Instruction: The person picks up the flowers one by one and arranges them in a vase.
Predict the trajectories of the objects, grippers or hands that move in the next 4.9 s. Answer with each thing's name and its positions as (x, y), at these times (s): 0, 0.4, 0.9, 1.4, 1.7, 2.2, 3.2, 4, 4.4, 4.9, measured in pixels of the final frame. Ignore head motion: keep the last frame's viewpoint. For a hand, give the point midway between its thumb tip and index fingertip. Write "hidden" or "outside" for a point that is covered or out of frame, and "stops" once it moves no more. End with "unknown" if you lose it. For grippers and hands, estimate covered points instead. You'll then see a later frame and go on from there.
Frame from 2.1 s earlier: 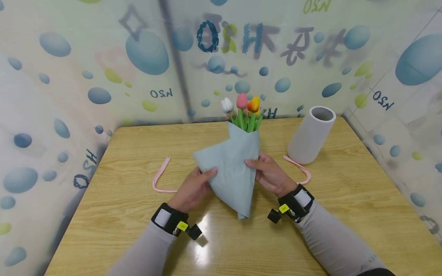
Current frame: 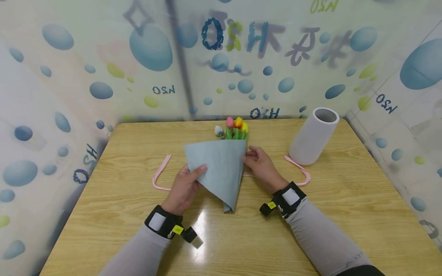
blue wrapping paper: (222, 169) (224, 170) (227, 169) (235, 174) (235, 176) (234, 178) (234, 177) (232, 180) stops
white tulip: (220, 135) (222, 135) (226, 141) stops
left hand: (202, 162) (212, 161) (236, 164) (263, 204) (261, 218) (260, 221) (228, 204) (211, 199) (203, 203) (201, 207)
right hand: (243, 152) (250, 146) (267, 135) (283, 129) (256, 153) (246, 183) stops

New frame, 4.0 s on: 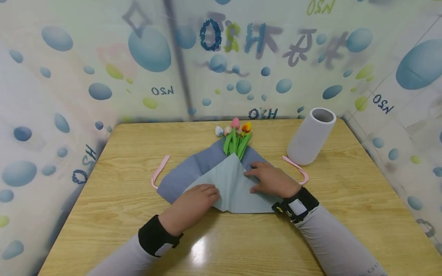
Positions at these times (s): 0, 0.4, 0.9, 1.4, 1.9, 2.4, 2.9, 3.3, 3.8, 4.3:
blue wrapping paper: (231, 180) (229, 181) (229, 181) (229, 182) (229, 179) (230, 173) (231, 167) stops
white tulip: (224, 142) (224, 142) (224, 142) (224, 142) (224, 141) (224, 137) (224, 132) (225, 131) (225, 136) (225, 136)
bunch of colorful tulips: (236, 143) (236, 143) (236, 143) (236, 143) (236, 141) (235, 137) (235, 132) (235, 130) (233, 136) (233, 136)
left hand: (210, 199) (202, 203) (199, 207) (204, 198) (206, 195) (208, 188) (209, 180) (210, 178) (210, 177) (208, 170)
right hand: (244, 183) (244, 182) (244, 182) (244, 180) (243, 180) (243, 174) (243, 167) (243, 164) (242, 162) (246, 160)

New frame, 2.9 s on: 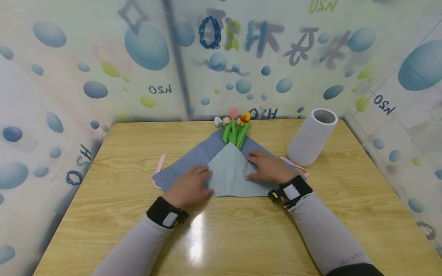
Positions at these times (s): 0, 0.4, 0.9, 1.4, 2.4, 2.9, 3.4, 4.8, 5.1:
blue wrapping paper: (230, 168) (230, 166) (230, 166) (229, 165) (231, 181) (231, 186) (232, 188) (231, 183) (232, 183)
left hand: (208, 182) (209, 179) (209, 178) (207, 171) (204, 180) (205, 188) unknown
right hand: (243, 168) (242, 164) (242, 163) (245, 160) (249, 187) (251, 180) (251, 183) unknown

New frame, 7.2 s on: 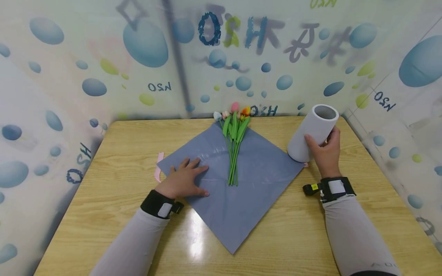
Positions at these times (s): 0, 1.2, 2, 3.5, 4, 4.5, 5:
blue wrapping paper: (231, 181) (219, 181) hidden hidden hidden (201, 180) (201, 180)
white ceramic vase: (313, 134) (312, 135) (311, 142) (292, 157) stops
white tulip: (227, 137) (217, 138) hidden hidden (204, 138) stops
bunch of colorful tulips: (235, 136) (225, 137) hidden hidden (220, 140) stops
pink ribbon: (157, 178) (146, 180) hidden hidden (127, 183) stops
left hand: (204, 180) (192, 182) unknown
right hand: (314, 128) (313, 129) (312, 137) (291, 151) stops

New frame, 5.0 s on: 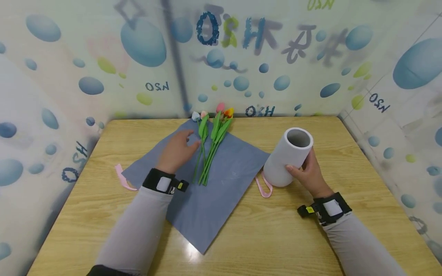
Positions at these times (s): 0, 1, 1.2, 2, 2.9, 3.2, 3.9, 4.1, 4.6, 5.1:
white tulip: (202, 138) (201, 140) (201, 140) (200, 135) (202, 113) (202, 112) (218, 104) (223, 97) (235, 87) (241, 84)
left hand: (193, 137) (200, 142) (200, 142) (197, 137) (202, 120) (204, 120) (221, 109) (226, 101) (238, 92) (245, 91)

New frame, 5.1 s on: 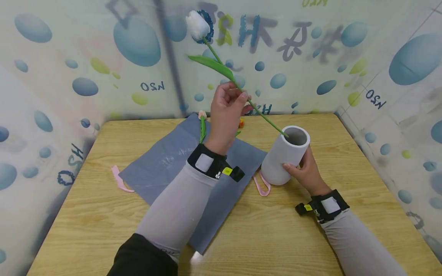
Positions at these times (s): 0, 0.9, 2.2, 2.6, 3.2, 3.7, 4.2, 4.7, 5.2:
white tulip: (235, 83) (265, 96) (285, 104) (293, 131) stops
left hand: (240, 90) (268, 105) (283, 126) (284, 128) (277, 128) (231, 114) (195, 122) (195, 133) (196, 144)

